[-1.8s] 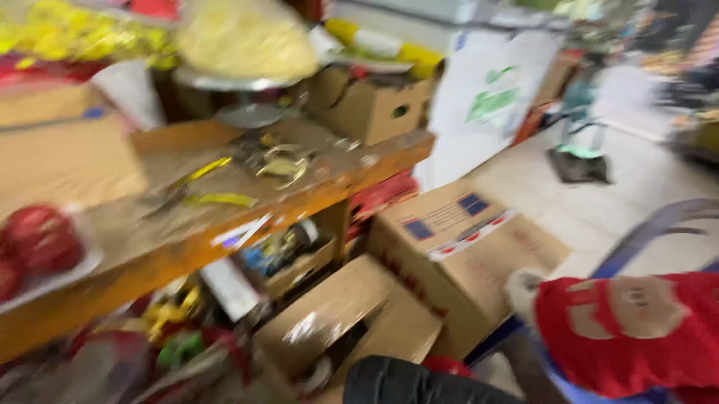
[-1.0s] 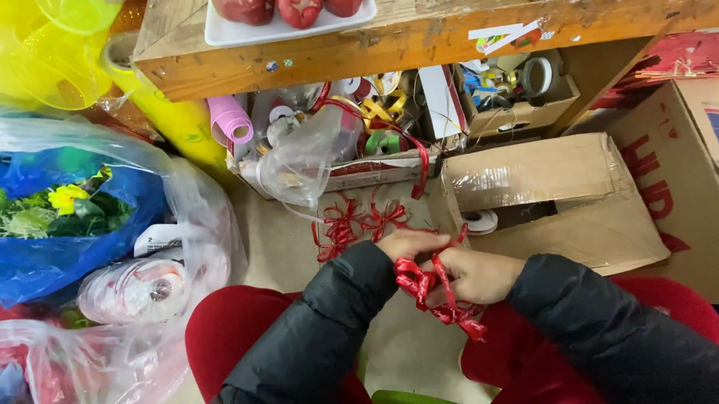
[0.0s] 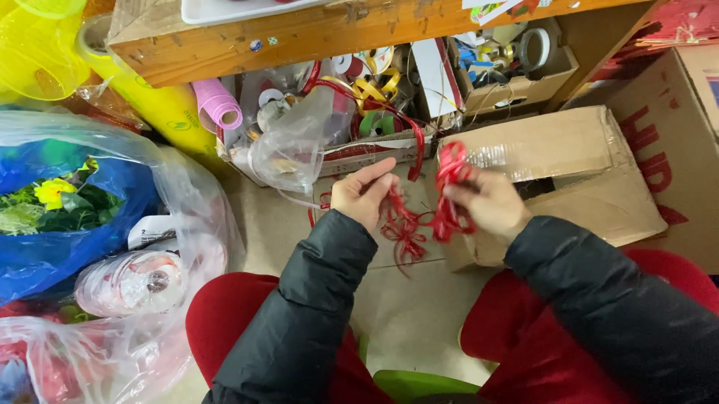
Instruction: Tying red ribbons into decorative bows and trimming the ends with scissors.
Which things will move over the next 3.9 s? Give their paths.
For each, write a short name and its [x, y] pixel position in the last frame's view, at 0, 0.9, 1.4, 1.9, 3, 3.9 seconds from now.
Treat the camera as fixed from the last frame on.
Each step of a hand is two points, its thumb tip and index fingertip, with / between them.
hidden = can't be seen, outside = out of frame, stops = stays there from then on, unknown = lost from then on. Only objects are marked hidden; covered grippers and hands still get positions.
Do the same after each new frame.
red ribbon bow: [452, 193] [454, 182] [450, 186] [460, 179] [463, 178] [457, 188]
left hand: [394, 176]/[394, 162] [420, 196]/[418, 174] [418, 196]/[419, 175] [420, 196]/[413, 170] [409, 184]/[396, 157] [425, 201]/[422, 165]
right hand: [448, 193]/[445, 190] [446, 182]/[443, 174] [446, 189]/[442, 183] [450, 174]/[444, 171] [456, 163]/[454, 164] [453, 185]/[442, 180]

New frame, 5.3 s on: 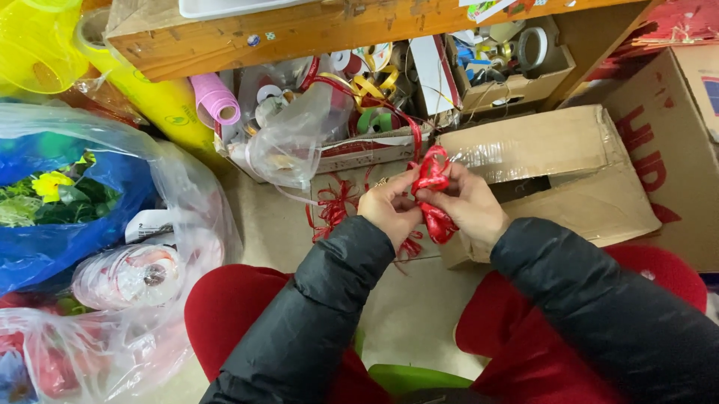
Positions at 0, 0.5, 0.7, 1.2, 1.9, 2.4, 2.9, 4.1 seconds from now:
red ribbon bow: [433, 193] [452, 178] [453, 181] [457, 189] [485, 172] [463, 180] [454, 186] [444, 195]
left hand: [416, 209]/[414, 167] [404, 197]/[401, 161] [418, 190]/[408, 168] [424, 190]/[419, 168] [395, 174]/[396, 159] [423, 192]/[423, 174] [429, 197]/[429, 165] [428, 204]/[428, 152]
right hand: [413, 190]/[425, 183] [436, 168]/[435, 172] [433, 172]/[431, 173] [448, 189]/[430, 178] [477, 173]/[463, 171] [454, 180]/[444, 177] [443, 190]/[432, 178] [423, 193]/[425, 192]

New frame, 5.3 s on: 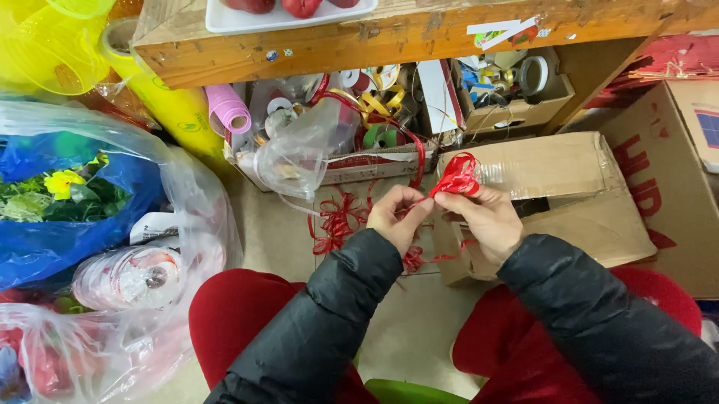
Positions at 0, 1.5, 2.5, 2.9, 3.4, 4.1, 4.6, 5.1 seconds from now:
red ribbon bow: [454, 189] [440, 198] [442, 200] [438, 202] [381, 178] [319, 169] [310, 166] [348, 163]
gold twist tie: hidden hidden hidden hidden hidden [453, 122] [381, 128] [350, 177]
left hand: [430, 200]/[423, 198] [436, 206]/[426, 191] [439, 204]/[427, 189] [428, 200]/[424, 195] [383, 175]/[389, 178] [318, 164]/[321, 167] [309, 161]/[307, 163] [350, 162]/[343, 160]
right hand: [434, 196]/[438, 192] [432, 204]/[431, 195] [435, 202]/[434, 194] [426, 196]/[430, 191] [435, 191]/[432, 184] [464, 127]/[468, 120] [399, 128]/[388, 128] [357, 174]/[345, 169]

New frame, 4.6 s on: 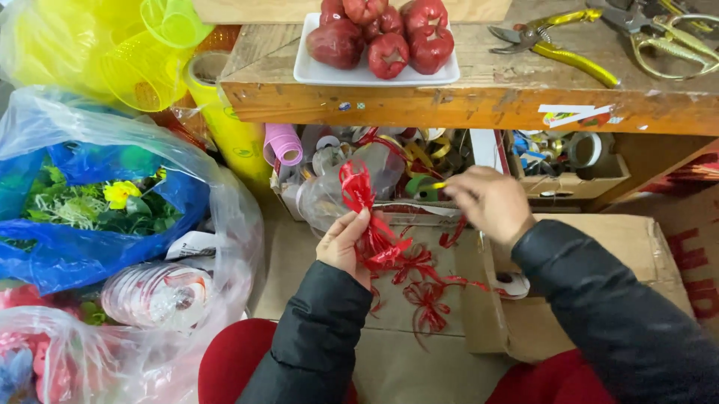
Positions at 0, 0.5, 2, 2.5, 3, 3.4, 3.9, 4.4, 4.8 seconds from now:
red ribbon bow: [366, 215] [404, 218] [333, 201] [360, 209] [362, 206] [368, 204] [404, 217] [435, 232] [439, 232]
yellow-handled pruning shears: [548, 39] [548, 39] [548, 54] [461, 203] [453, 209] [546, 52] [565, 48] stops
gold twist tie: [438, 186] [423, 244] hidden hidden hidden hidden [407, 243] [466, 224] [458, 226]
left hand: [367, 211]/[363, 212] [407, 218]/[400, 214] [335, 206]/[337, 203] [363, 209]/[366, 205] [362, 208]/[365, 203] [369, 208]/[371, 205] [405, 221]/[405, 218] [434, 233]/[426, 228] [437, 234]/[430, 232]
right hand: [457, 189]/[445, 187] [430, 242]/[419, 235] [578, 80]/[593, 50] [506, 216]/[493, 167] [492, 219]/[490, 197] [533, 83]/[583, 41] [454, 216]/[441, 217] [485, 227]/[481, 227] [495, 225]/[482, 223]

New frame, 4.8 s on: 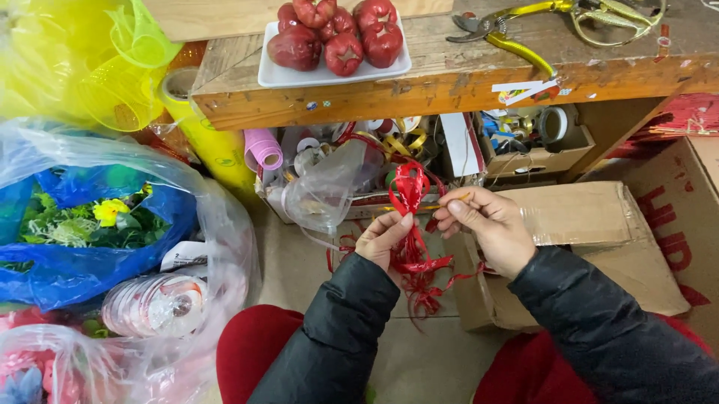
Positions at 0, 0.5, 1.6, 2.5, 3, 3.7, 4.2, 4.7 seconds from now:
red ribbon bow: [410, 215] [409, 216] [418, 222] [411, 232] [412, 233] [424, 230] [433, 238] [445, 221]
gold twist tie: [421, 206] [389, 233] [424, 218] [413, 213] [418, 214] [424, 220] [444, 210] [447, 234]
left hand: [407, 217]/[402, 216] [409, 218]/[400, 216] [411, 221]/[409, 215] [403, 214]/[406, 208] [410, 217]/[413, 212] [417, 218]/[415, 212] [433, 224]/[431, 217] [434, 235]/[452, 231]
right hand: [453, 201]/[443, 201] [429, 229]/[418, 220] [433, 215]/[428, 213] [430, 218]/[430, 196] [428, 230]/[422, 229] [433, 229]/[428, 228] [440, 211]/[438, 212] [441, 233]/[453, 234]

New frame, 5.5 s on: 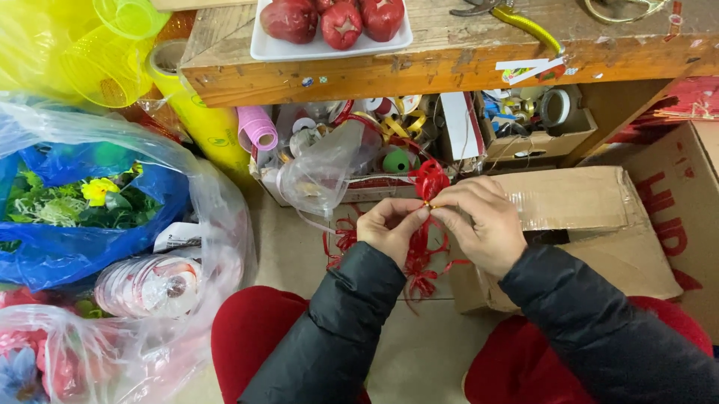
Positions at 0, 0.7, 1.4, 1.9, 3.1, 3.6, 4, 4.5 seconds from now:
red ribbon bow: [426, 204] [432, 204] [429, 210] [426, 205] [422, 212] [429, 207] [421, 202] [412, 197]
gold twist tie: [428, 205] [443, 217] [445, 202] [427, 200] [425, 217] [431, 208] [423, 207] [423, 204]
left hand: [430, 207]/[421, 200] [432, 210]/[429, 207] [426, 208]/[421, 202] [424, 206]/[415, 199] [413, 208]/[410, 203] [431, 212]/[424, 206] [422, 211]/[416, 205] [408, 206]/[407, 200]
right hand: [436, 209]/[434, 204] [443, 204]/[439, 204] [440, 204]/[438, 189] [444, 201]/[439, 197] [436, 216]/[424, 212] [438, 209]/[436, 208] [451, 193]/[466, 169] [439, 210]/[440, 208]

